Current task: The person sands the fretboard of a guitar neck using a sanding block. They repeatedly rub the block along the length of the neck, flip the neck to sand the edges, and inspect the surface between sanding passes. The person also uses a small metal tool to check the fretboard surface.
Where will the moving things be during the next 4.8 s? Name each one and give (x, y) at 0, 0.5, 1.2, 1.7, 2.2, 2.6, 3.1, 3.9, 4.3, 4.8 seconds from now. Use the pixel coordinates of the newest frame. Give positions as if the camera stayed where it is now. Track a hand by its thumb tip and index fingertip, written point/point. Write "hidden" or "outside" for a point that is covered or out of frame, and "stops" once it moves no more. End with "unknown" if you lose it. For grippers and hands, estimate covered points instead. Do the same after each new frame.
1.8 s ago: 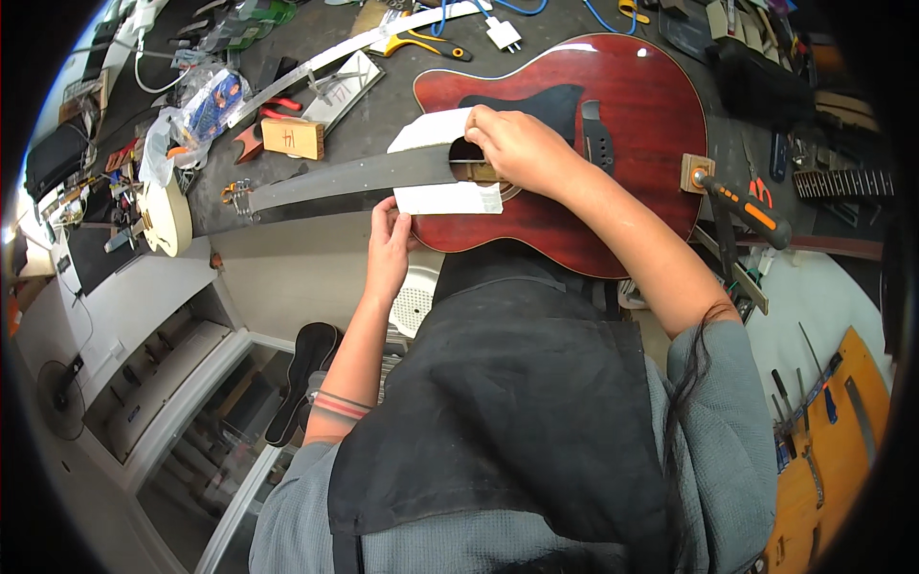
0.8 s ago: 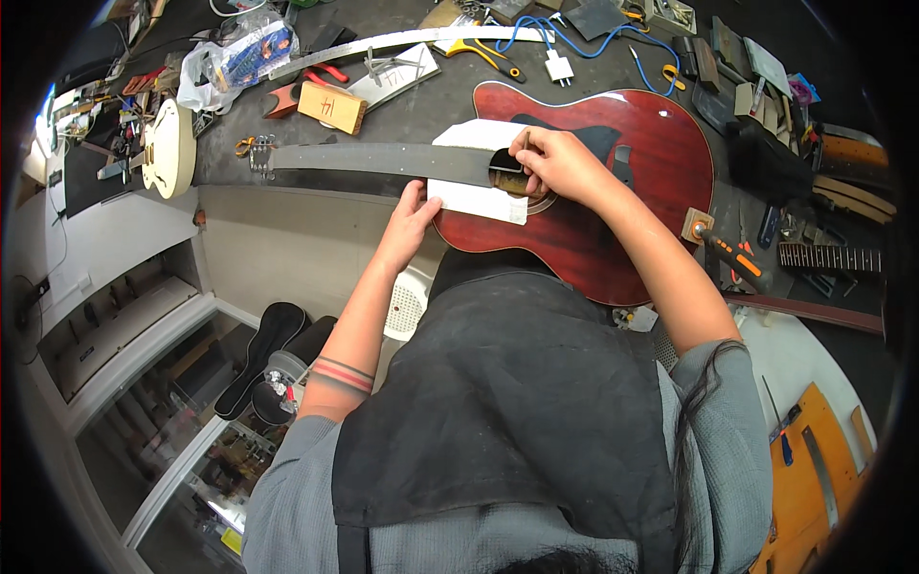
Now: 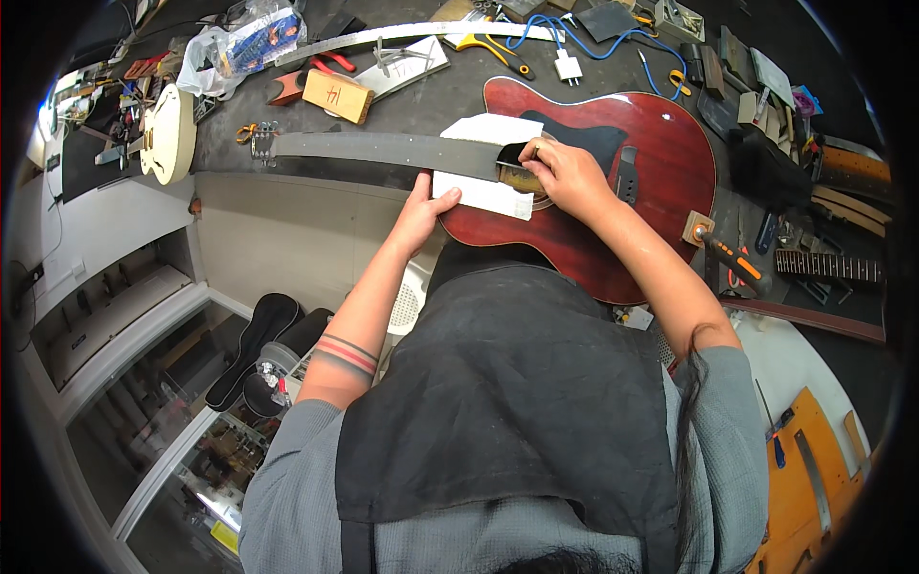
right hand: (527, 165)/(530, 160) (529, 164)/(531, 156) (528, 162)/(527, 154) (542, 166)/(539, 165) (536, 197)/(529, 196) (536, 197)/(523, 187) (536, 193)/(525, 185) (525, 187)/(526, 174) (528, 173)/(529, 167) (536, 192)/(526, 184)

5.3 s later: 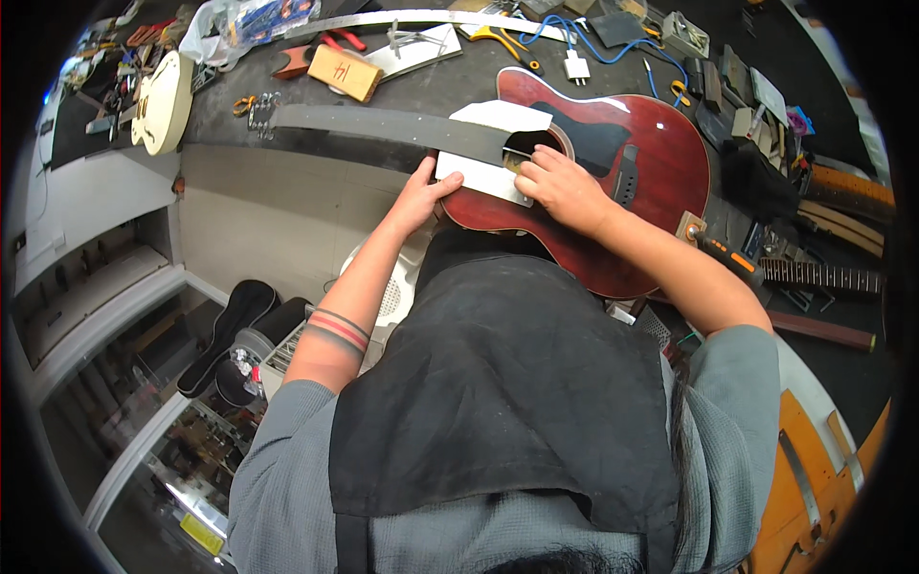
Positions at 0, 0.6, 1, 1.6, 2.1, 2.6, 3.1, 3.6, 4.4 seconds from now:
metal hex key: (518, 152) (511, 159) (509, 146) (504, 134) (502, 151) (510, 151) stops
left hand: (462, 175)/(448, 151) (442, 176)/(438, 160) (435, 171)/(432, 156) (437, 170)/(434, 156) (439, 172)/(437, 161) (450, 175)/(442, 160) stops
right hand: (532, 190)/(524, 182) (528, 195)/(520, 184) (523, 154)/(518, 148) (510, 153)/(507, 141) (523, 129)/(525, 114) (528, 156)/(530, 147) (533, 143)/(532, 135) (532, 136)/(532, 123) (530, 153)/(530, 143)

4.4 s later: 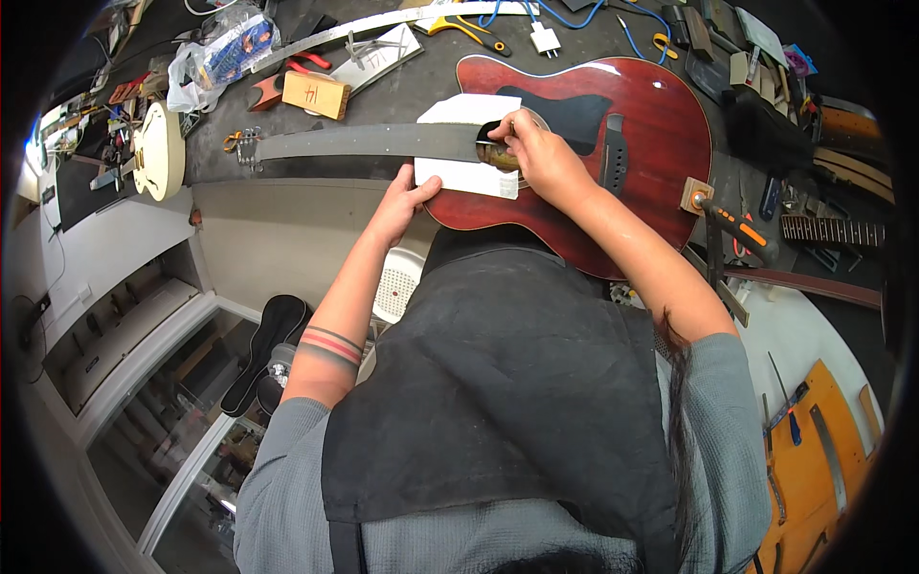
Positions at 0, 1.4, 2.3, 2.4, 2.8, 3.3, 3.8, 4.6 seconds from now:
left hand: (437, 176)/(432, 159) (435, 177)/(430, 164) (438, 178)/(431, 165) (437, 180)/(431, 163) (440, 178)/(431, 164) (421, 195)/(404, 176) (405, 285)/(392, 278) (332, 223)/(331, 232)
right hand: (509, 139)/(506, 130) (511, 151)/(506, 143) (513, 157)/(503, 145) (516, 163)/(504, 147) (519, 161)/(507, 148) outside unknown

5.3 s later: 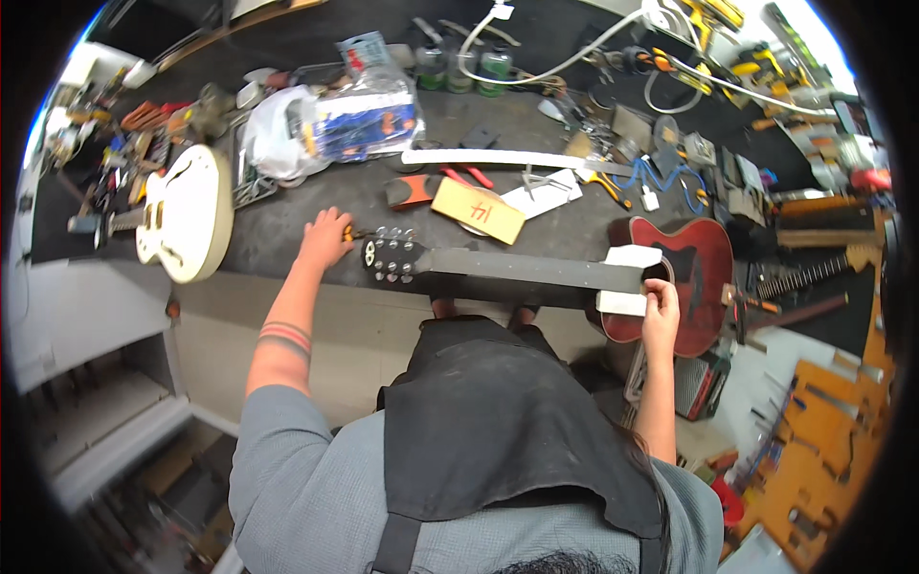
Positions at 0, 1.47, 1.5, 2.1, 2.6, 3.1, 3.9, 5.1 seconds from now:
yellow and black paintbrush: (596, 177) (647, 211) (633, 209) (337, 312) (521, 260) (588, 260) (376, 260) (535, 253)
left hand: (348, 248)/(350, 223) (681, 240)/(675, 215) (686, 248)/(679, 228) (350, 297)/(338, 285) (549, 266)/(544, 253) (616, 278)/(614, 260) (391, 263)/(379, 251) (569, 263)/(561, 257)
right hand: (651, 296)/(648, 286) (690, 249)/(694, 218) (694, 270)/(701, 230) (666, 289)/(661, 281) (667, 287)/(661, 280) (655, 293)/(650, 286) (647, 304)/(642, 293) (628, 327)/(625, 308)

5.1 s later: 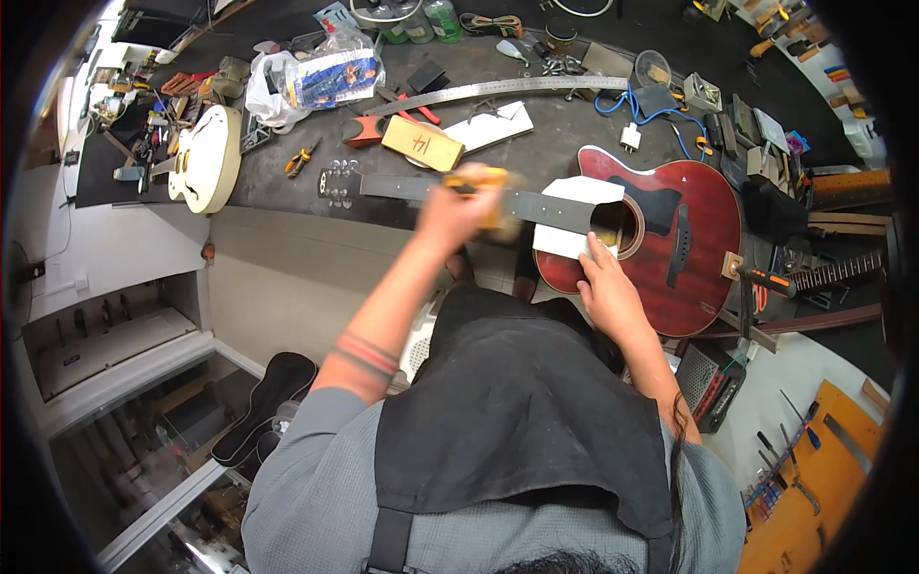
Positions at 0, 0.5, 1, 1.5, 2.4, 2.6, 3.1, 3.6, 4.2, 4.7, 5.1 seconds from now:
yellow and black paintbrush: (485, 189) (333, 178) (439, 191) (344, 173) (342, 202) (346, 197) (452, 202) (529, 185) (564, 250) (581, 175) (570, 188)
left hand: (498, 190)/(493, 185) (338, 171)/(330, 169) (444, 184)/(440, 178) (349, 172)/(344, 171) (348, 197)/(344, 193) (349, 190)/(348, 186) (458, 199)/(456, 188) (535, 195)/(537, 181) (565, 246)/(561, 237) (586, 183)/(582, 171) (579, 177)/(568, 172)
right hand: (586, 281)/(585, 258) (600, 276)/(596, 267) (597, 278)/(594, 263) (592, 279)/(592, 258) (586, 297)/(589, 271) (586, 298)/(589, 272) (584, 300)/(588, 274) (591, 294)/(589, 275) (612, 276)/(607, 269) (607, 261)/(599, 250) (600, 268)/(598, 261)

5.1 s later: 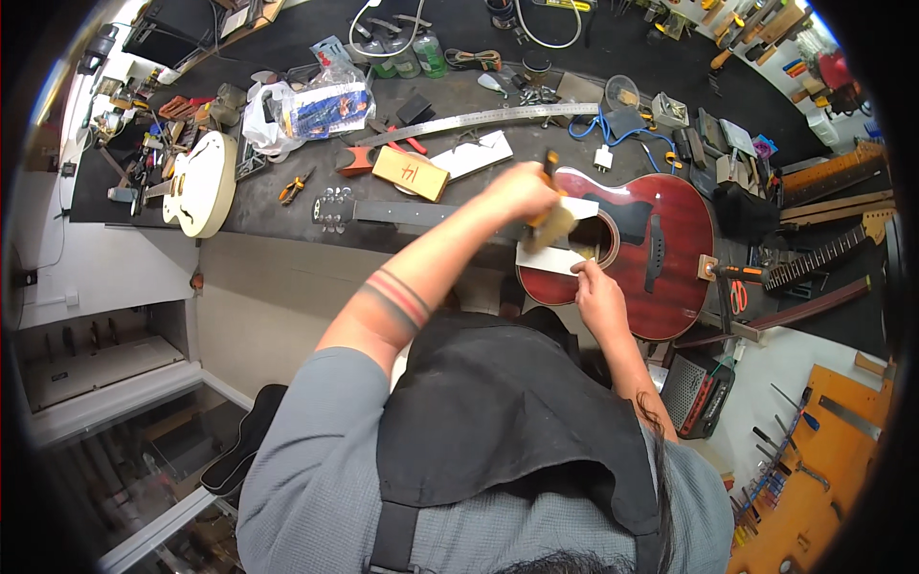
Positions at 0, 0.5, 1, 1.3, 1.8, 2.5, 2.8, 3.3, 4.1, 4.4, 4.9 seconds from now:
yellow and black paintbrush: (547, 208) (392, 177) (305, 167) (305, 167) (305, 167) (305, 167) (305, 167) (305, 167) hidden hidden hidden
long notched steel ruler: (481, 118) (481, 118) (488, 124) (514, 115) (506, 110) (470, 216) (470, 192) (464, 172) stops
left hand: (555, 197)/(544, 193) (390, 183)/(386, 172) (367, 142)/(378, 133) (433, 133)/(440, 118) (396, 124)/(395, 124) (385, 209)/(385, 202) (395, 203)/(392, 200) (396, 201)/(392, 196) (343, 201)/(342, 195) stops
right hand: (580, 280)/(578, 275) (548, 218)/(542, 211) (509, 343)/(504, 336) (458, 388)/(457, 392) (471, 362)/(468, 365) (542, 338)/(546, 337) (524, 302)/(517, 293) (545, 224)/(548, 218) (564, 221)/(566, 215) stops

